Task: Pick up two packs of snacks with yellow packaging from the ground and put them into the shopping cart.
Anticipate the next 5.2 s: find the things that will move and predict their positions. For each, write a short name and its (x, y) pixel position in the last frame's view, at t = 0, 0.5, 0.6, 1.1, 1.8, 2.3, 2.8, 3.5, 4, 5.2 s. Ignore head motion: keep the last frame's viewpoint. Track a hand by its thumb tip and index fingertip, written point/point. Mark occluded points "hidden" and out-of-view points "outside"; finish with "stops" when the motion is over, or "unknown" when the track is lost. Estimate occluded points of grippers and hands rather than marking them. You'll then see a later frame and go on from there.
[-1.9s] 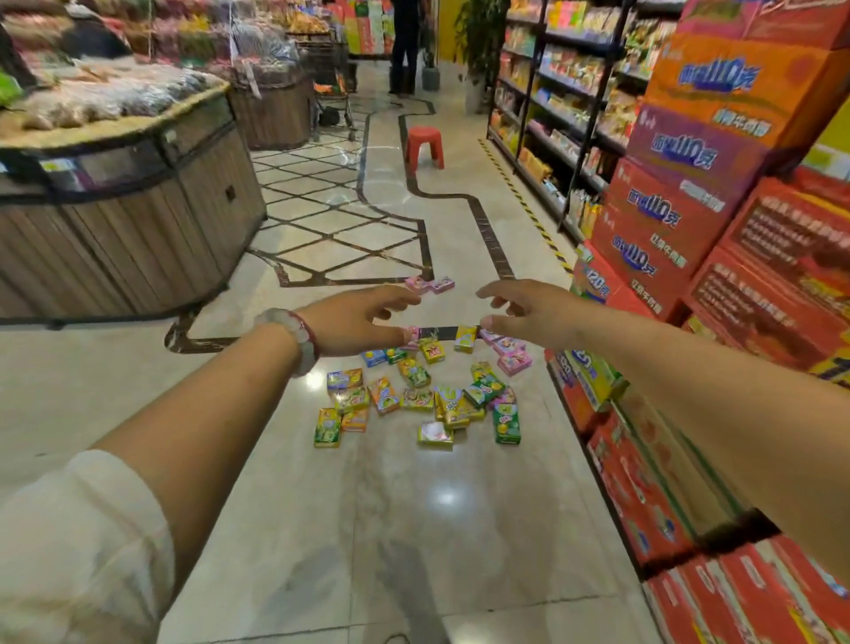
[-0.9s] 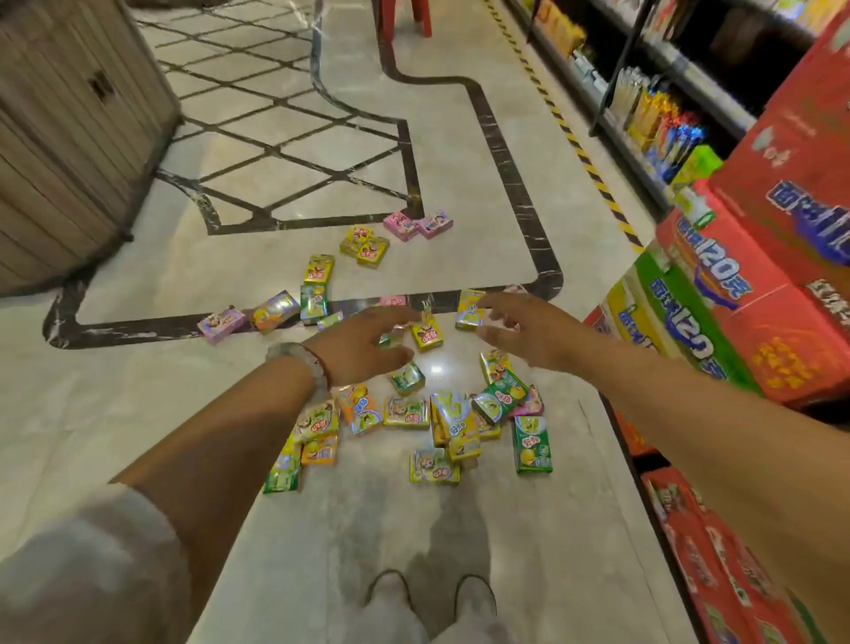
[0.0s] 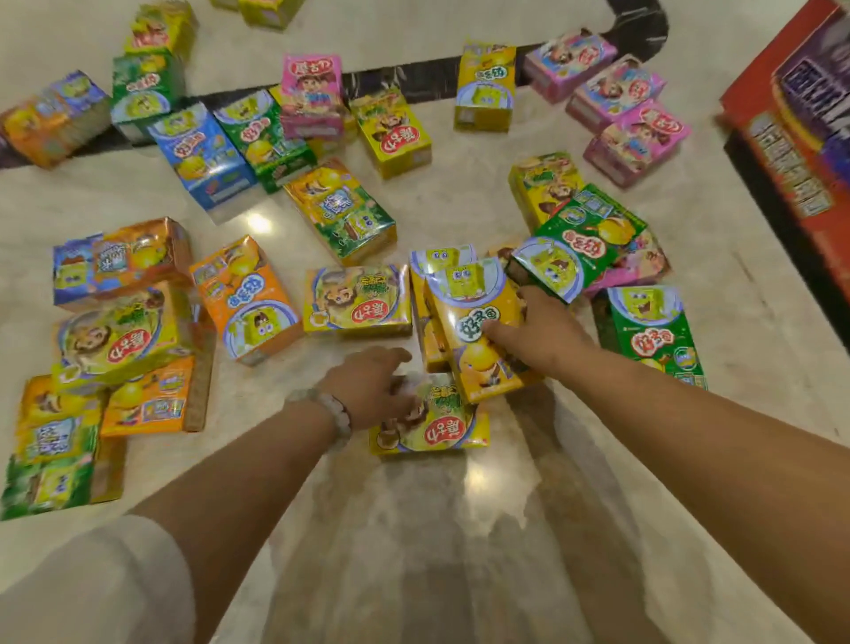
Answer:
yellow mushroom-biscuit snack box: (430, 418) (418, 433) (393, 426) (236, 83) hidden hidden hidden hidden hidden hidden
yellow SpongeBob snack box: (475, 328) (482, 322) (485, 313) (506, 75) hidden hidden hidden hidden hidden hidden
left hand: (421, 400)/(409, 350) (419, 439)/(396, 390) (396, 432)/(373, 380) (227, 39)/(257, 102) unknown
right hand: (479, 317)/(510, 283) (477, 305)/(492, 298) (481, 299)/(489, 295) (505, 27)/(510, 21) unknown

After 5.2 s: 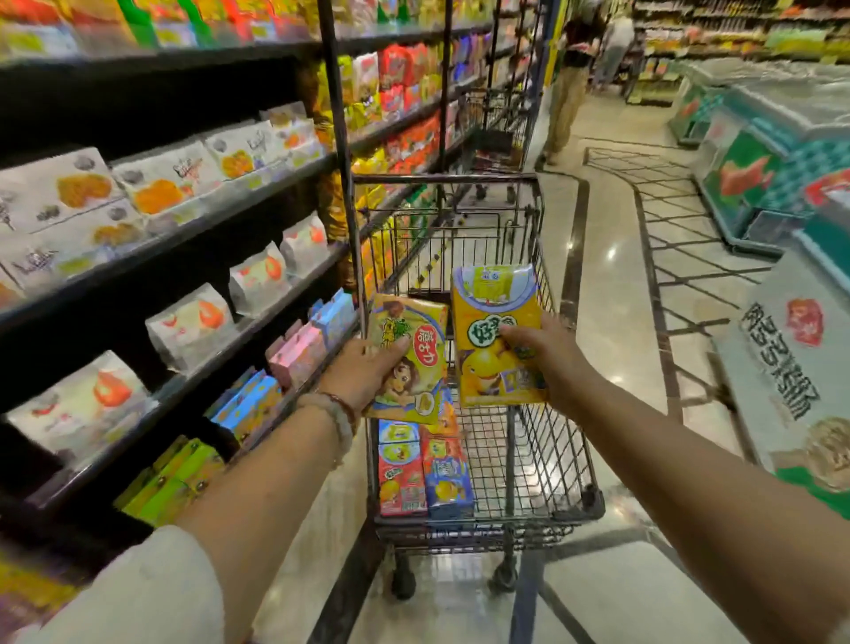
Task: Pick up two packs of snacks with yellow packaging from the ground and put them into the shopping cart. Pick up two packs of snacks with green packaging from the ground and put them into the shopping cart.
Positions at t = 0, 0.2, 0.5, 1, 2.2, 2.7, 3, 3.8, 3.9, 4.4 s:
yellow mushroom-biscuit snack box: (406, 359) (407, 340) (416, 350) (405, 400) (397, 395) (399, 370) hidden hidden hidden hidden
yellow SpongeBob snack box: (498, 335) (478, 321) (463, 337) (444, 395) (431, 395) (431, 369) hidden hidden hidden hidden
left hand: (413, 331)/(410, 348) (416, 322)/(405, 340) (415, 346)/(388, 354) (400, 395)/(379, 400) (405, 399)/(390, 389) (411, 309)/(405, 301) (395, 158)/(386, 145) outside outside unknown
right hand: (495, 330)/(491, 315) (478, 327)/(478, 317) (462, 346)/(461, 340) (443, 402)/(445, 397) (434, 399)/(438, 403) (448, 296)/(452, 290) (441, 171)/(439, 157) outside outside unknown

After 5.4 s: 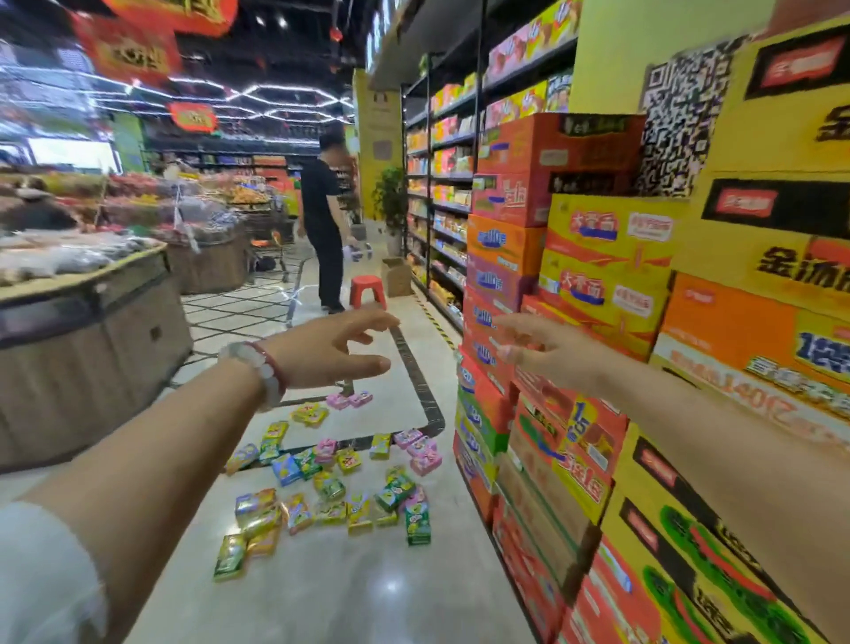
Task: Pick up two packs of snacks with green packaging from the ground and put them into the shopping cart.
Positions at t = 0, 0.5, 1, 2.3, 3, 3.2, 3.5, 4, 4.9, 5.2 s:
green SpongeBob snack box: (394, 491) (394, 491) (394, 491) (393, 487) (385, 492) (386, 493) (387, 497) (379, 446) (350, 249) (343, 233)
green SpongeBob snack box: (417, 522) (417, 522) (417, 522) (417, 522) (412, 524) (412, 524) (410, 520) (405, 460) (389, 256) (385, 241)
left hand: (388, 355)/(401, 316) (346, 354)/(350, 334) (366, 354)/(369, 343) (392, 492)/(386, 481) (389, 496)/(377, 491) (389, 499)/(378, 493) (392, 501)/(382, 497) (383, 451)/(380, 447) (361, 262)/(361, 252) (357, 242)/(360, 234)
right hand: (493, 339)/(483, 311) (398, 340)/(393, 329) (398, 350)/(397, 347) (412, 514)/(429, 513) (411, 519)/(418, 523) (411, 519)/(418, 523) (412, 516)/(420, 516) (408, 456)/(406, 458) (394, 249)/(395, 250) (393, 231)/(399, 234)

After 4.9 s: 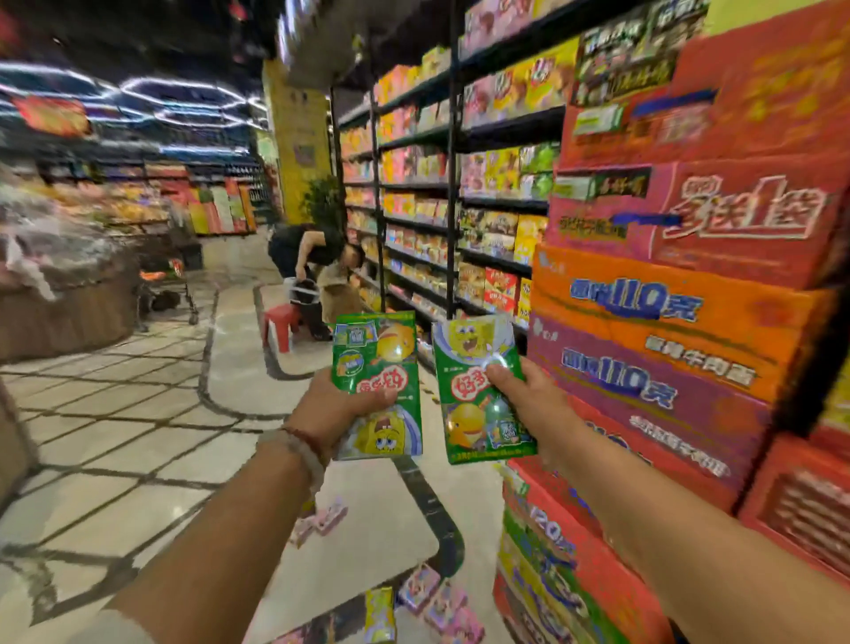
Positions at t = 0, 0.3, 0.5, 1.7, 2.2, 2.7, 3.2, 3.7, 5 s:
green SpongeBob snack box: (376, 385) (379, 367) (499, 354) hidden hidden hidden hidden hidden hidden
green SpongeBob snack box: (483, 388) (540, 391) (795, 441) hidden hidden hidden hidden hidden hidden
left hand: (397, 403)/(392, 374) (414, 382)/(412, 345) (576, 381)/(520, 312) unknown
right hand: (487, 362)/(484, 359) (565, 352)/(564, 350) outside unknown

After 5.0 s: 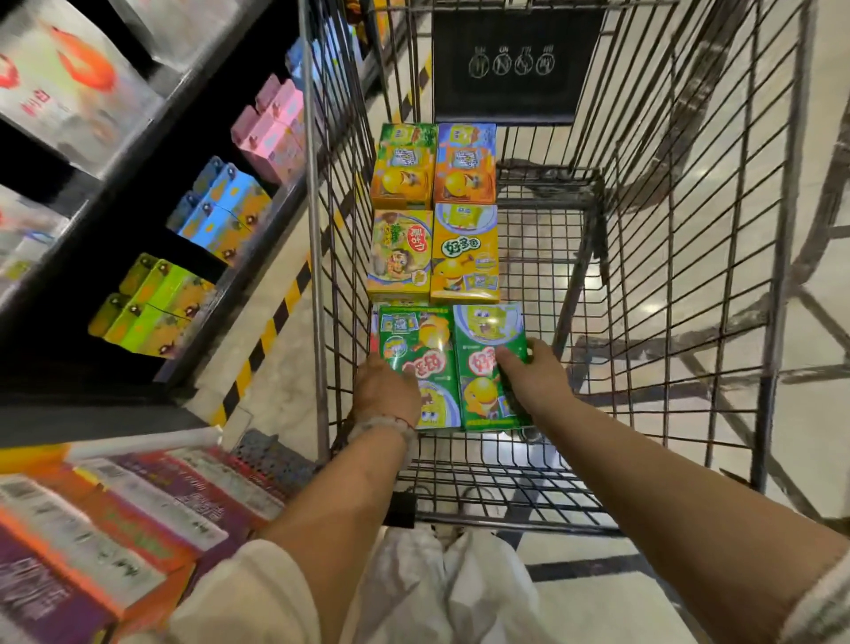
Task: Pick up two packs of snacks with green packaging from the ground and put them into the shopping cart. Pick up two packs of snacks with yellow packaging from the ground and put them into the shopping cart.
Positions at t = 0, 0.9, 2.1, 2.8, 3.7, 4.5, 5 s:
green SpongeBob snack box: (417, 367) (393, 363) hidden hidden hidden hidden hidden
green SpongeBob snack box: (493, 367) (470, 367) hidden hidden hidden hidden hidden
left hand: (404, 362)/(377, 352) (434, 315)/(424, 272) unknown
right hand: (496, 343)/(507, 343) (502, 312)/(525, 290) unknown

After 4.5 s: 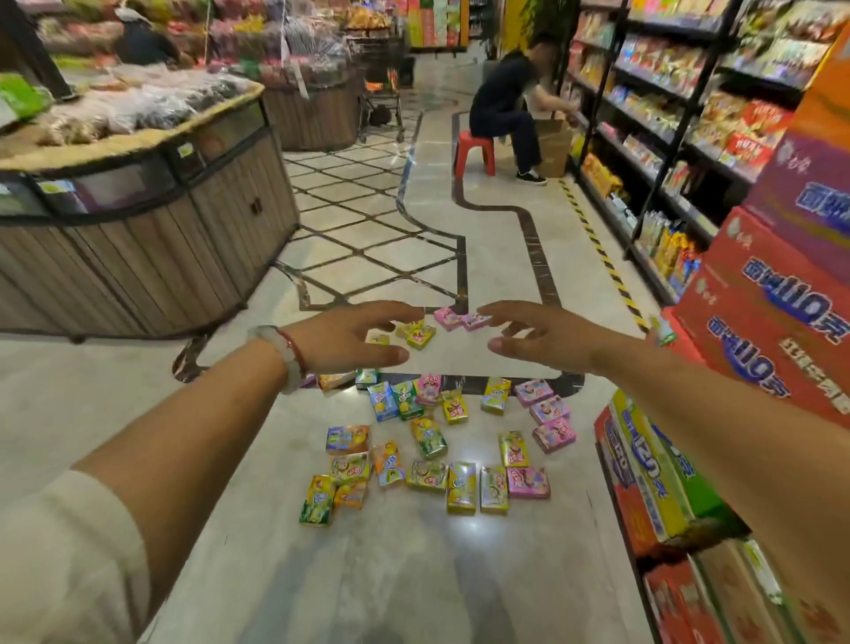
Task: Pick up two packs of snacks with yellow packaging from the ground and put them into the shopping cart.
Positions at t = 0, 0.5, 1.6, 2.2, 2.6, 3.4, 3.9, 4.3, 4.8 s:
yellow SpongeBob snack box: (461, 486) (461, 486) (461, 486) (464, 482) (465, 475) (456, 354) (485, 74) outside outside
yellow mushroom-biscuit snack box: (494, 489) (494, 489) (494, 489) (491, 487) (489, 488) (503, 380) (580, 101) outside outside
left hand: (411, 345)/(428, 305) (438, 346)/(446, 327) (448, 479)/(445, 475) (459, 475)/(452, 471) (465, 475)/(457, 462) (457, 340)/(456, 347) (483, 69)/(484, 73) outside outside
right hand: (488, 336)/(477, 305) (477, 344)/(472, 330) (496, 483)/(503, 486) (487, 480)/(500, 486) (487, 481)/(500, 482) (502, 364)/(505, 366) (573, 79)/(579, 87) outside outside

